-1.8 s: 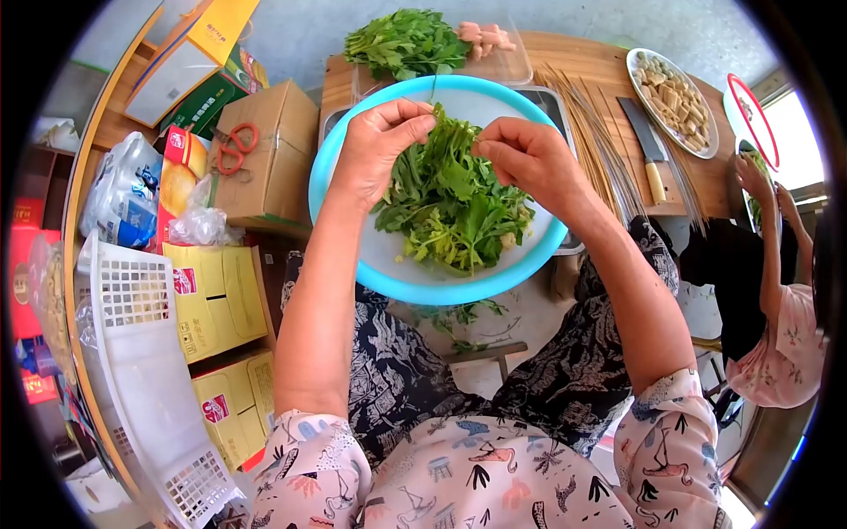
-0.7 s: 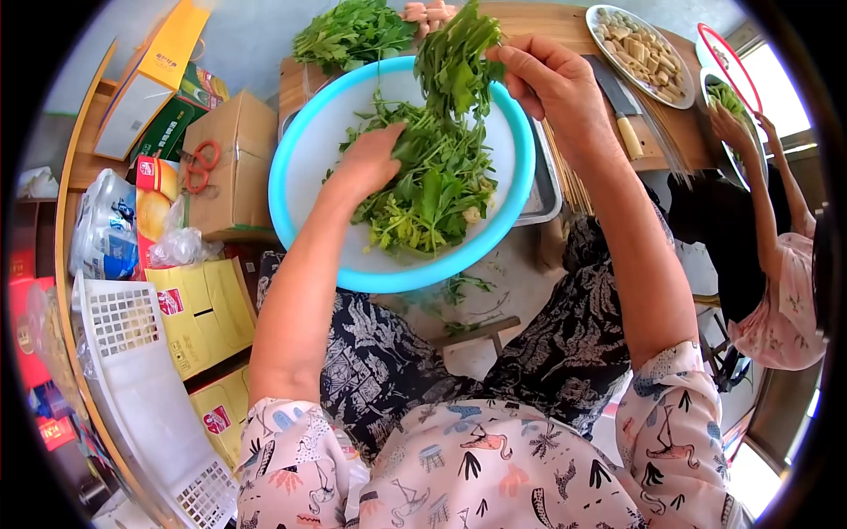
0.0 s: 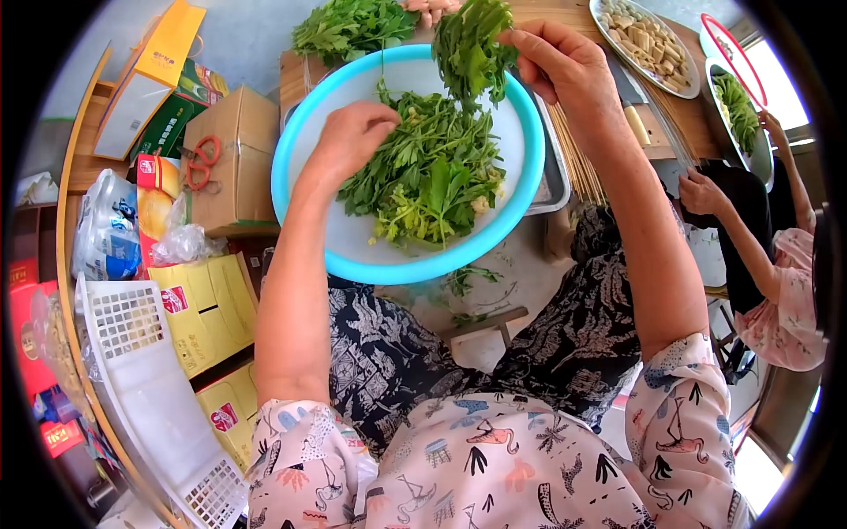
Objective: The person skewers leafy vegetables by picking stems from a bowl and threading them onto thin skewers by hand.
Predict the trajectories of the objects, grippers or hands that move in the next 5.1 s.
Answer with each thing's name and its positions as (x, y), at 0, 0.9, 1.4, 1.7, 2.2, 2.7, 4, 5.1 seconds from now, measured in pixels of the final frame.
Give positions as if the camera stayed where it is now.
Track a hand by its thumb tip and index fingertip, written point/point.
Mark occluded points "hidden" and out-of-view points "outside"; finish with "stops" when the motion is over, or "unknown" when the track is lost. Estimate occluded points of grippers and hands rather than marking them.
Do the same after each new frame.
thin skewer threaded with leafy greens: (472, 48) (455, 52) (408, 86) (374, 109) (361, 109) (361, 108) (369, 115) (370, 121)
green leafy stem: hidden (368, 116) (321, 124) (319, 123) (319, 123) hidden (318, 130) (318, 134)
left hand: (387, 128)/(388, 119) (350, 95)/(351, 76) (290, 81)/(301, 75) stops
right hand: (518, 35)/(500, 41) (497, 40)/(486, 51) (451, 73)/(449, 90) (414, 107)/(415, 120) (394, 109)/(399, 122) (395, 109)/(398, 122) (403, 114)/(404, 125) (407, 117)/(404, 131)

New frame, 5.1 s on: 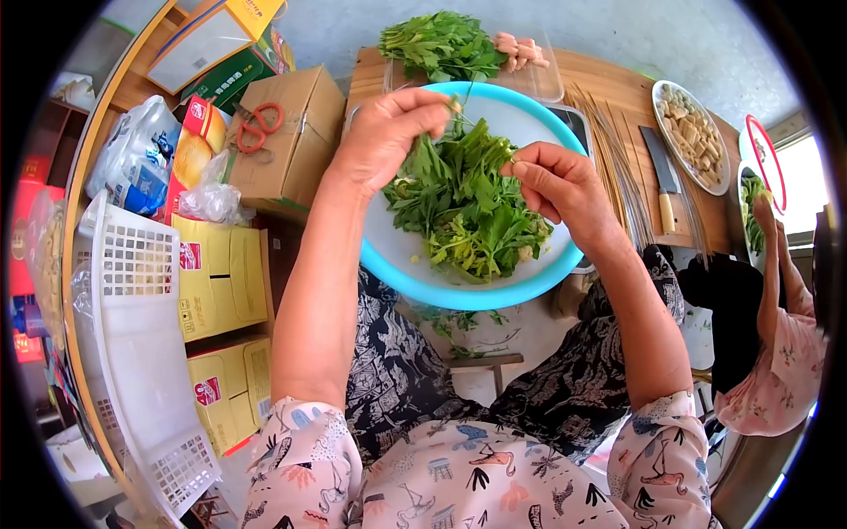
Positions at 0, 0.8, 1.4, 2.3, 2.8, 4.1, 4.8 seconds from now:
thin skewer threaded with leafy greens: (482, 155) (563, 102) (573, 124) (556, 112) (494, 136) (484, 144) (481, 150)
green leafy stem: hidden hidden hidden (449, 130) (439, 132) (434, 140) (430, 146)
left hand: (446, 111)/(456, 106) (486, 130)/(487, 131) (507, 196)/(512, 185) (432, 89)/(443, 82) (431, 88)/(441, 86) (432, 96)/(439, 91) (436, 104)/(442, 103)
right hand: (517, 164)/(507, 175) (602, 109)/(585, 111) (615, 126)/(597, 126) (598, 125)/(582, 128) (529, 153)/(524, 164) (518, 159)/(517, 169) (514, 164)/(510, 176)

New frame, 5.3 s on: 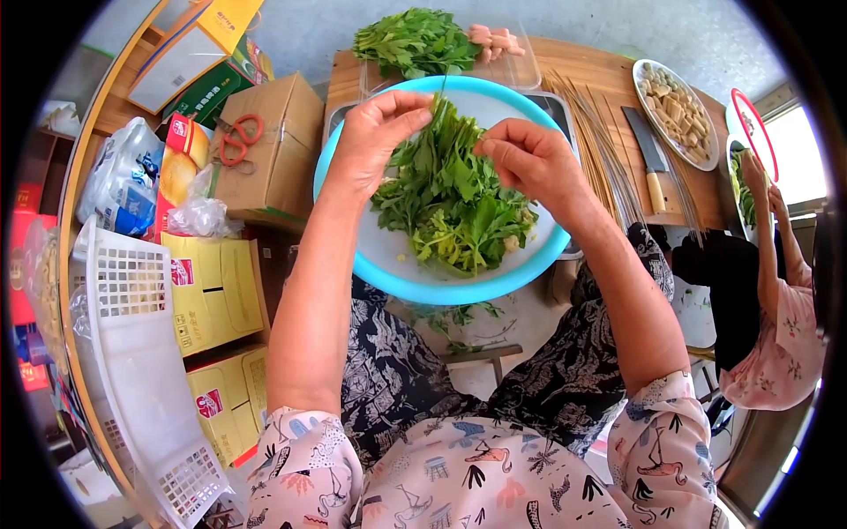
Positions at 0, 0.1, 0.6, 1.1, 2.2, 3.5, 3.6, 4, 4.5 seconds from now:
thin skewer threaded with leafy greens: (454, 142) (456, 128) (518, 97) (521, 106) (518, 106) (461, 135) stops
green leafy stem: hidden hidden hidden hidden (460, 174) (411, 135) stops
left hand: (425, 111)/(428, 105) (420, 107)/(423, 100) (450, 160)/(453, 155) (458, 182)/(465, 171) (455, 147)/(465, 151) (410, 94)/(416, 91) stops
right hand: (489, 145)/(485, 158) (501, 133)/(494, 145) (561, 99)/(543, 102) (566, 101)/(548, 105) (563, 106)/(546, 111) (496, 152)/(495, 163) stops

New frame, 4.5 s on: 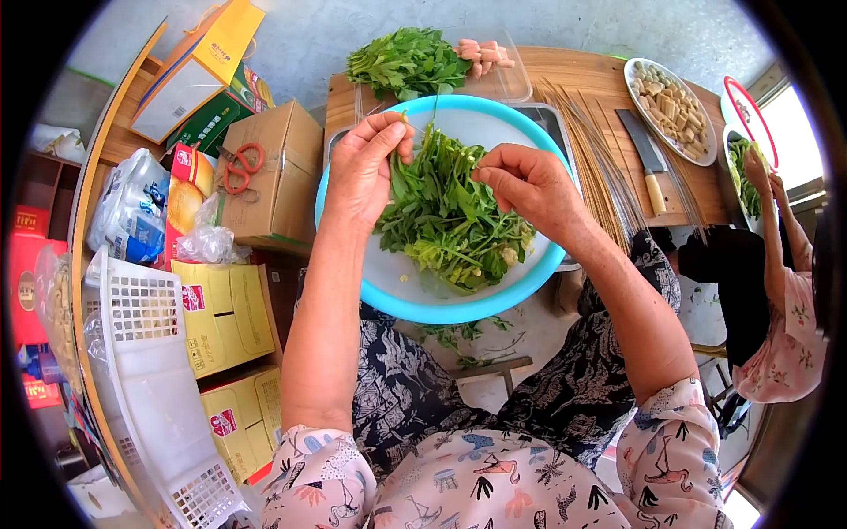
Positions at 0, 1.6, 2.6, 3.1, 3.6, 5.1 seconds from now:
thin skewer threaded with leafy greens: (449, 159) (449, 162) (449, 164) (448, 164) (447, 167) (465, 144)
left hand: (400, 127)/(403, 119) (396, 131)/(402, 126) (395, 133)/(401, 126) (399, 135)/(404, 129) (416, 142)/(419, 132) (382, 124)/(385, 118)
right hand: (485, 174)/(485, 185) (485, 175)/(483, 184) (483, 176)/(480, 185) (482, 177)/(482, 187) (483, 177)/(483, 185) (509, 148)/(503, 160)

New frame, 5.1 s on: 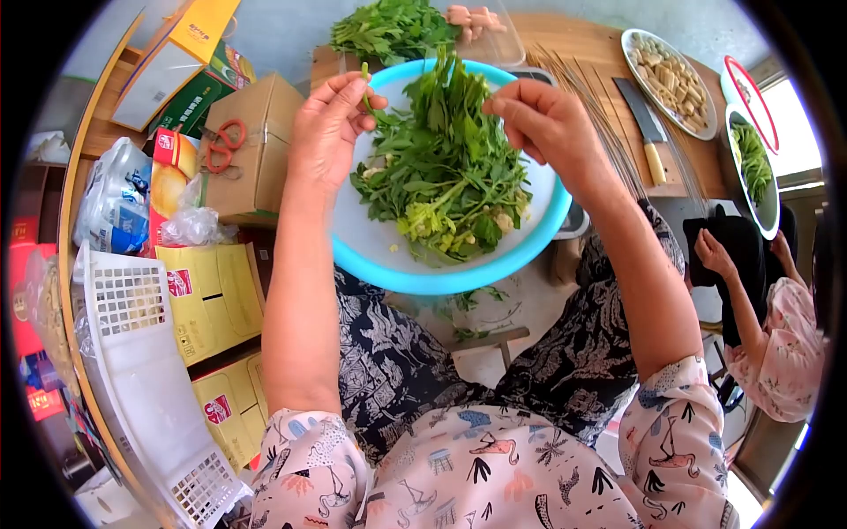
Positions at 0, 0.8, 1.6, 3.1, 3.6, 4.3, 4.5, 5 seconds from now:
thin skewer threaded with leafy greens: (451, 101) (426, 122) (427, 122) (455, 91) (472, 82) (464, 84) (462, 85) (448, 100)
pale yellow-green leafy stem: (427, 222) (427, 222) (427, 222) (427, 222) (433, 223) (386, 173) (370, 208) (370, 165)
left hand: (361, 84)/(364, 78) (374, 85)/(374, 80) (369, 87)/(374, 81) (409, 98)/(414, 102) (454, 186)/(446, 178) (411, 138)/(408, 123) (406, 166)/(403, 150) (368, 99)/(372, 94)
right hand: (499, 103)/(493, 116) (467, 131)/(466, 144) (469, 132)/(467, 144) (505, 92)/(496, 103) (523, 83)/(512, 92) (516, 87)/(506, 99) (513, 88)/(503, 100) (495, 104)/(491, 116)

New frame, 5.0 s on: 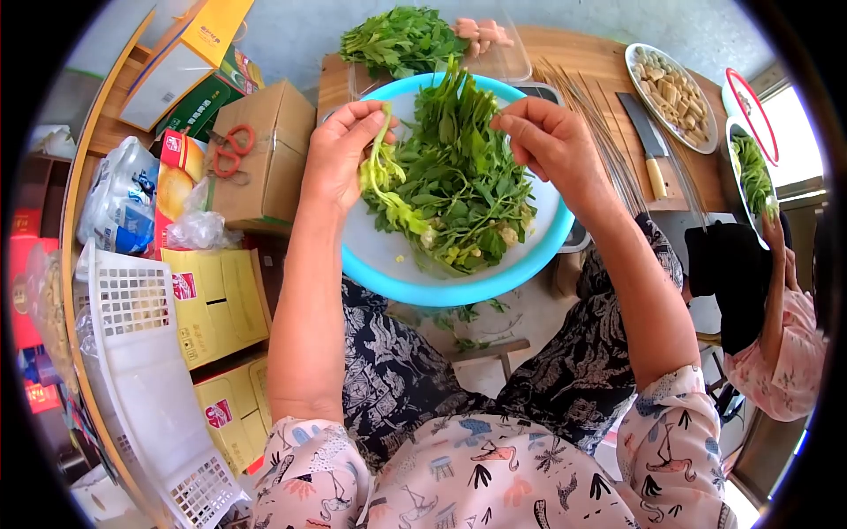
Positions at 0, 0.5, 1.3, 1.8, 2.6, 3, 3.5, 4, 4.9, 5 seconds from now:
thin skewer threaded with leafy greens: (459, 116) (436, 142) (431, 145) (430, 145) (430, 146) (430, 148) (433, 147) (432, 147) (441, 141) (441, 141)
pale yellow-green leafy stem: (383, 179) (378, 164) (380, 155) (378, 155) (376, 155) (375, 156) (374, 156) (383, 156) (401, 128) (401, 127)
right hand: (505, 122)/(500, 134) (479, 152)/(475, 163) (473, 158)/(471, 167) (473, 159)/(471, 168) (470, 160)/(469, 169) (472, 162)/(468, 171) (474, 161)/(472, 170) (473, 158)/(470, 170) (491, 143)/(484, 157) (490, 143)/(484, 157)

